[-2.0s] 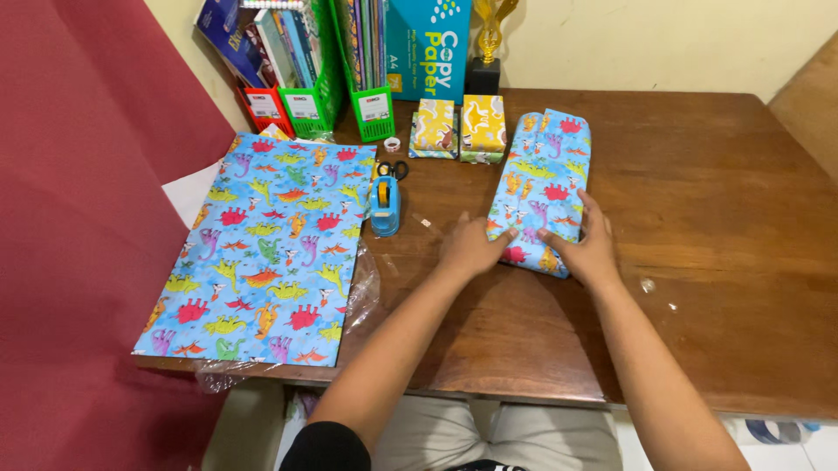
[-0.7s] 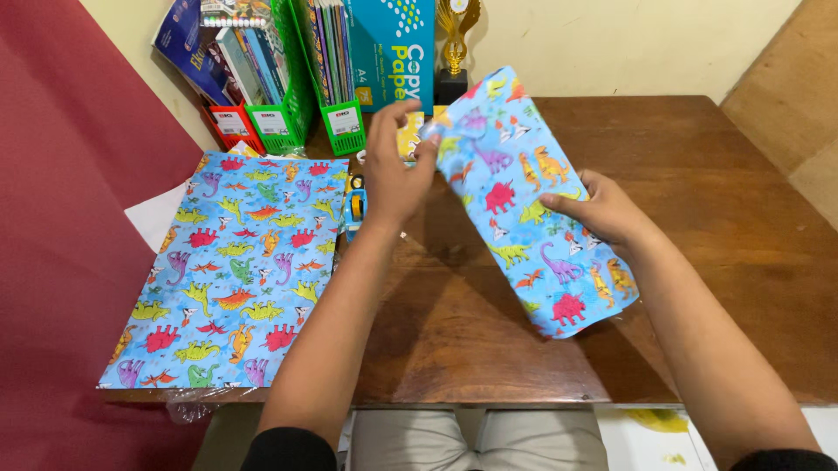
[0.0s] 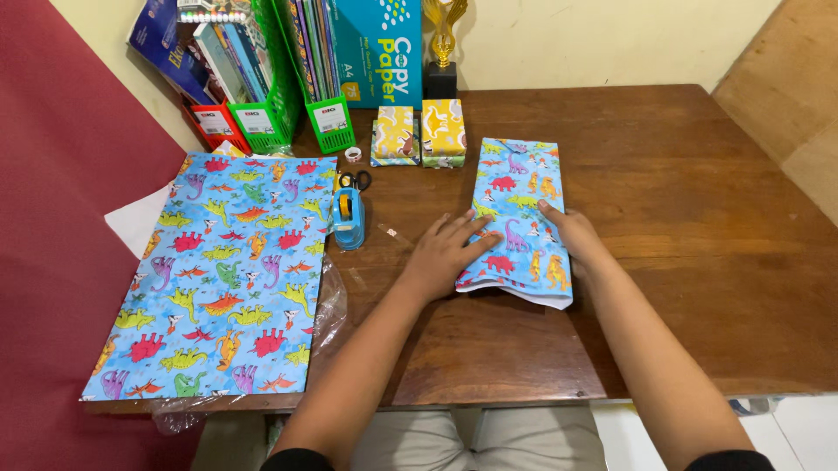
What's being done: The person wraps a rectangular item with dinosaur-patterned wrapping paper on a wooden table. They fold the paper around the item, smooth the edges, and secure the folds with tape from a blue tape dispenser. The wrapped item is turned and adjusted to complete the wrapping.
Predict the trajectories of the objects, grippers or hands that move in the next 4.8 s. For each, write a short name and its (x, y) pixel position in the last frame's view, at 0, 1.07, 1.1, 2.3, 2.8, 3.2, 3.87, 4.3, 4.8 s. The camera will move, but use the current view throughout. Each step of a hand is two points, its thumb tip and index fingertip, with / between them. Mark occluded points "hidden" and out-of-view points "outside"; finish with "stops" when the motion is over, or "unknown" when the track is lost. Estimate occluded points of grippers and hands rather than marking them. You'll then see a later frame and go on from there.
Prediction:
left hand: (477, 260)/(498, 236) (482, 291)/(489, 268) (479, 292)/(488, 268) (462, 263)/(473, 255) (454, 259)/(468, 249) (447, 255)/(453, 250) (462, 262)/(447, 256) (450, 245)/(438, 247) (444, 242)/(441, 242)
right hand: (541, 207)/(532, 210) (501, 262)/(507, 247) (501, 261)/(509, 247) (475, 291)/(497, 261) (472, 277)/(483, 268) (483, 264)/(478, 252) (465, 249)/(466, 228) (463, 239)/(462, 227) (459, 239)/(460, 230)

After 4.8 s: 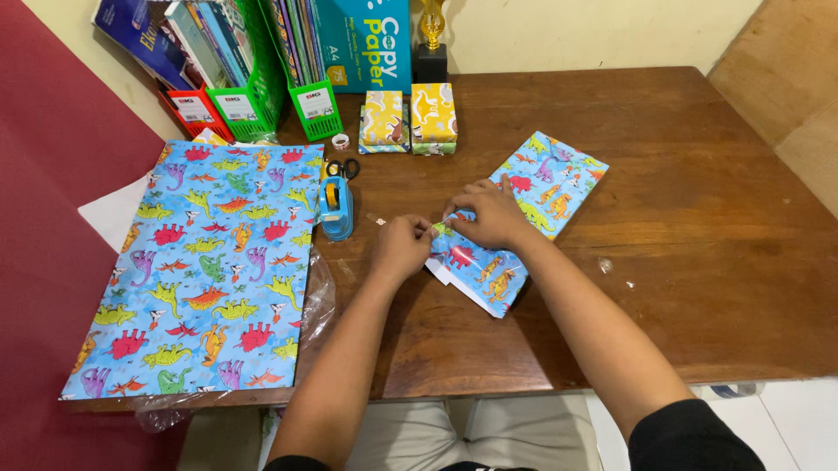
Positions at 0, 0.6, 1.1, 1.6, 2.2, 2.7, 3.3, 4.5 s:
left hand: (435, 230)/(432, 230) (444, 236)/(436, 235) (434, 229)/(431, 228) (441, 228)/(437, 229) (437, 245)/(425, 239) (443, 247)/(446, 240) (446, 250)/(446, 246) (455, 261)/(461, 248)
right hand: (450, 228)/(451, 218) (451, 225)/(453, 213) (456, 232)/(447, 217) (452, 234)/(450, 216) (449, 245)/(450, 217) (462, 241)/(450, 218) (462, 243)/(445, 221) (471, 243)/(453, 204)

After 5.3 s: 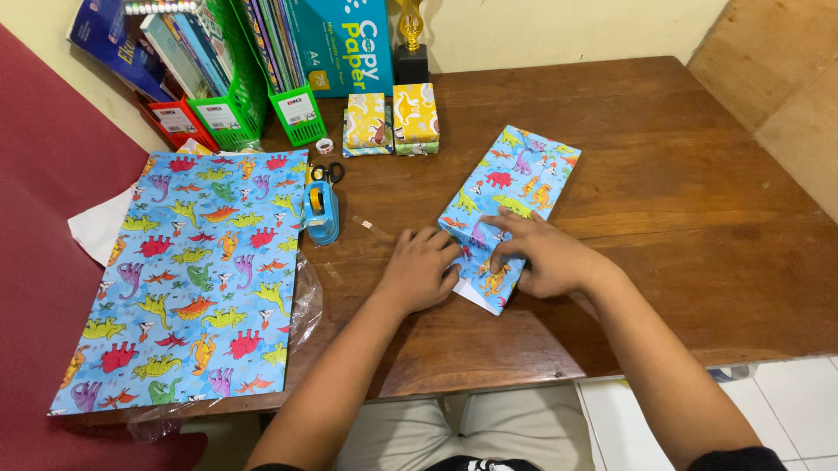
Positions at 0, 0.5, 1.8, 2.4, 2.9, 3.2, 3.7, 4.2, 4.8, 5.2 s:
package wrapped in blue dinosaur paper: (507, 207) (507, 202) (478, 182) (477, 182) stops
left hand: (458, 272)/(457, 256) (486, 278)/(470, 260) (444, 272)/(455, 258) (459, 274)/(466, 257) (464, 278)/(471, 252) (459, 275)/(467, 271) (464, 237)/(460, 237) (463, 232)/(460, 226) (449, 254)/(442, 235) (453, 238)/(448, 233)
right hand: (527, 277)/(495, 268) (501, 277)/(505, 268) (487, 243)/(476, 219) (477, 244)/(479, 208) (488, 244)/(478, 212) (486, 242)/(479, 212) (489, 241)/(473, 215) (475, 249)/(476, 211) (481, 242)/(491, 235) (481, 244)/(487, 238)

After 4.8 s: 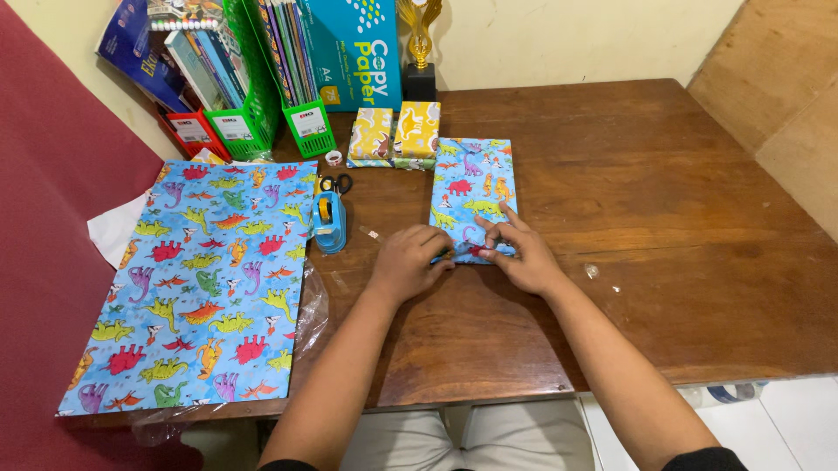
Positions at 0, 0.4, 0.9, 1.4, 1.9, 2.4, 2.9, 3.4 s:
package wrapped in blue dinosaur paper: (474, 198) (473, 198) (473, 199) (475, 197) (474, 198) (473, 197) (474, 196) (484, 183)
left hand: (452, 267)/(444, 248) (456, 251)/(451, 246) (465, 236)/(457, 237) (468, 235)/(459, 237) (466, 232)/(461, 228) (465, 228)/(459, 223) (444, 254)/(464, 235) (454, 235)/(476, 202)
right hand: (483, 256)/(493, 249) (483, 257)/(489, 252) (484, 242)/(495, 232) (483, 240)/(489, 230) (481, 243)/(483, 236) (479, 263)/(482, 237) (483, 262)/(480, 235) (499, 228)/(493, 200)

